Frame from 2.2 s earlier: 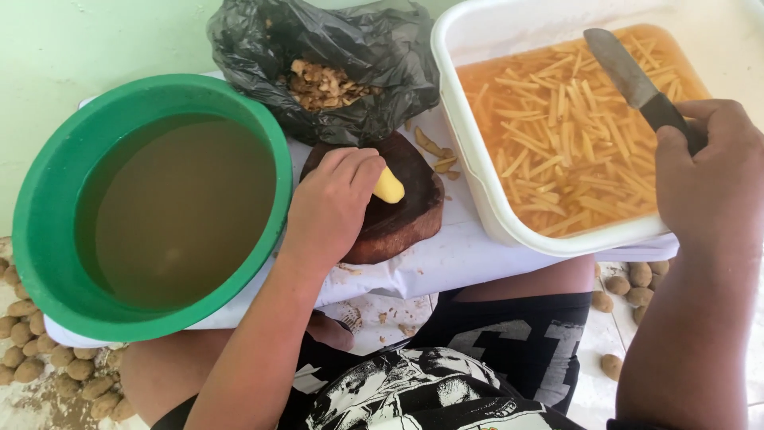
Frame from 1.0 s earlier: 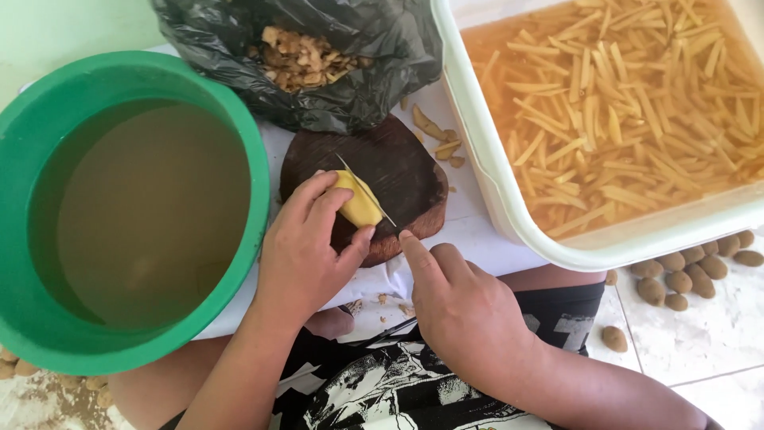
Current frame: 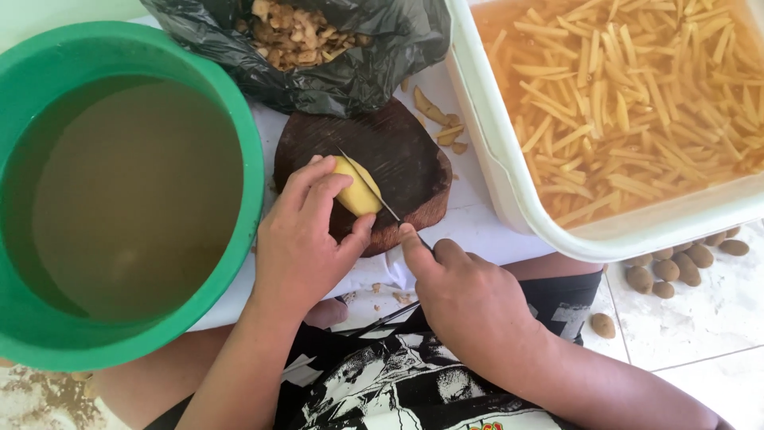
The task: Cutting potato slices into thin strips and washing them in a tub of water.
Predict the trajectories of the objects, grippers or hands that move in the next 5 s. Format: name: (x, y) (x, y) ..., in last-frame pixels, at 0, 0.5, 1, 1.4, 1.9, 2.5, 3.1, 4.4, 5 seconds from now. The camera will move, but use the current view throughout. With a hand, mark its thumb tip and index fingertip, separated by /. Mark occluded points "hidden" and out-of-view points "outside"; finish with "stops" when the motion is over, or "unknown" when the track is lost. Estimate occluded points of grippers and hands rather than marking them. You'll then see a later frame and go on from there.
right hand: (436, 280)/(414, 220) (440, 271)/(429, 219) (434, 266)/(419, 217) (432, 273)/(416, 220) (431, 278)/(418, 219) (428, 270)/(420, 217) (425, 280)/(407, 223) (419, 279)/(401, 223) (428, 280)/(416, 222)

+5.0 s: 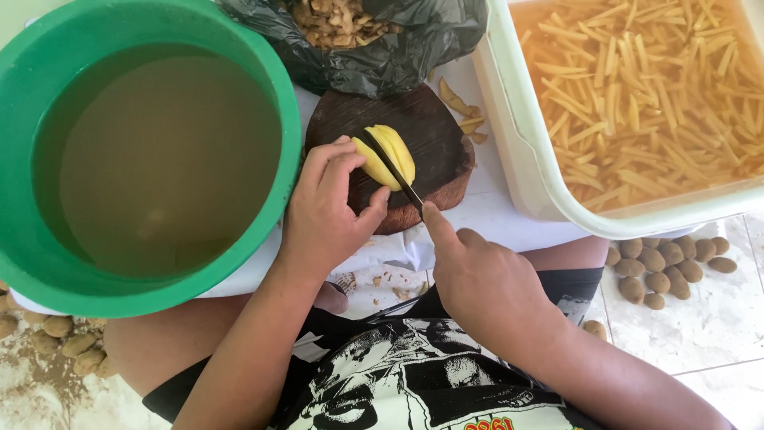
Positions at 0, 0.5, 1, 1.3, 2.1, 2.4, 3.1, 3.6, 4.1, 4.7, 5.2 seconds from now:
black-handled kitchen knife: (403, 185) (413, 203) (406, 184) (405, 188) (437, 169) (454, 165) (400, 193) (390, 195) (393, 205) (398, 201) (397, 187)
left hand: (381, 192)/(363, 158) (387, 197)/(369, 148) (385, 197)/(369, 157) (382, 197)/(363, 160) (378, 200)/(375, 154) (368, 211)/(363, 194) (373, 201)/(369, 180) (374, 199)/(370, 178) (370, 197)/(366, 176) (366, 203)/(361, 175) (368, 203)/(361, 180)
right hand: (446, 259)/(437, 202) (464, 285)/(457, 227) (444, 252)/(442, 199) (450, 250)/(442, 200) (477, 241)/(474, 182) (496, 238)/(494, 179) (435, 266)/(429, 208) (430, 272)/(418, 212) (432, 280)/(410, 218) (430, 261)/(425, 205) (434, 254)/(424, 198)

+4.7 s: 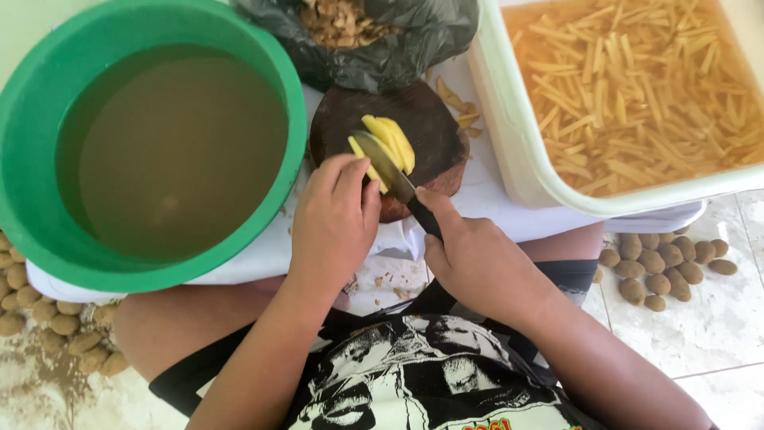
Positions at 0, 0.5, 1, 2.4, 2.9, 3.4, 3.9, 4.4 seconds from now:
black-handled kitchen knife: (402, 188) (402, 174) (395, 183) (396, 188) (391, 187) (400, 189) (412, 193) (443, 157)
right hand: (433, 246)/(428, 193) (436, 239)/(428, 184) (436, 253)/(420, 195) (434, 246)/(427, 194) (438, 258)/(419, 200) (444, 248)/(422, 195) (459, 248)/(422, 210) (491, 221)/(466, 182)

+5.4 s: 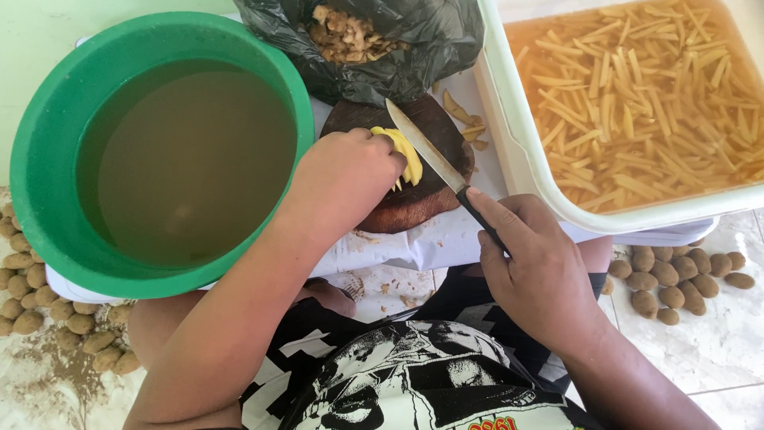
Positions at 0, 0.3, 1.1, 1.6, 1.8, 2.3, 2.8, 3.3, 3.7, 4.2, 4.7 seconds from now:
black-handled kitchen knife: (449, 174) (455, 181) (407, 187) (398, 199) (396, 199) (390, 197) (398, 190) (389, 195) (386, 194) (413, 190) (422, 188)
left hand: (375, 172)/(384, 168) (363, 162)/(369, 154) (362, 194)/(364, 184) (374, 190)/(366, 170) (371, 188)/(367, 171) (369, 192)/(366, 176) (368, 190)/(363, 173) (365, 191)/(363, 178) (364, 189)/(361, 173) (369, 189)/(370, 164) (379, 191)/(373, 172)
right hand: (489, 242)/(475, 195) (487, 249)/(486, 202) (440, 245)/(432, 203) (428, 254)/(422, 214) (423, 258)/(418, 217) (423, 261)/(416, 211) (426, 250)/(427, 207) (422, 261)/(416, 212) (420, 259)/(413, 208) (447, 255)/(447, 207) (456, 252)/(455, 202)

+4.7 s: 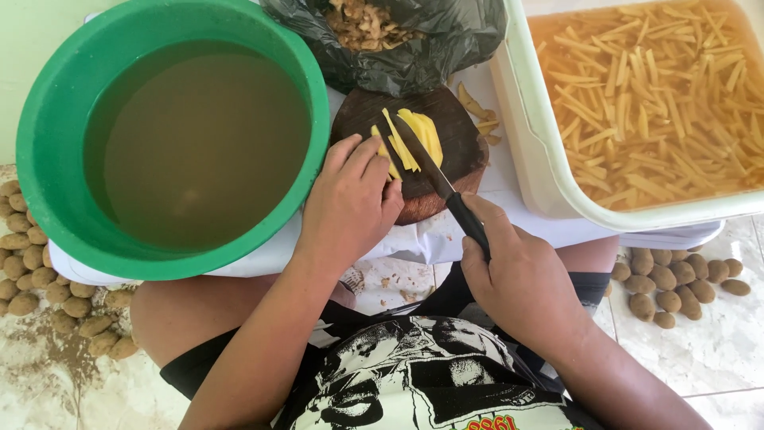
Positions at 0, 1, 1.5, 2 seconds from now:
black-handled kitchen knife: (439, 182) (409, 183) (406, 182) (416, 182)
right hand: (473, 248)/(473, 197) (436, 252)/(433, 199) (434, 253)/(432, 200) (445, 242)/(447, 194)

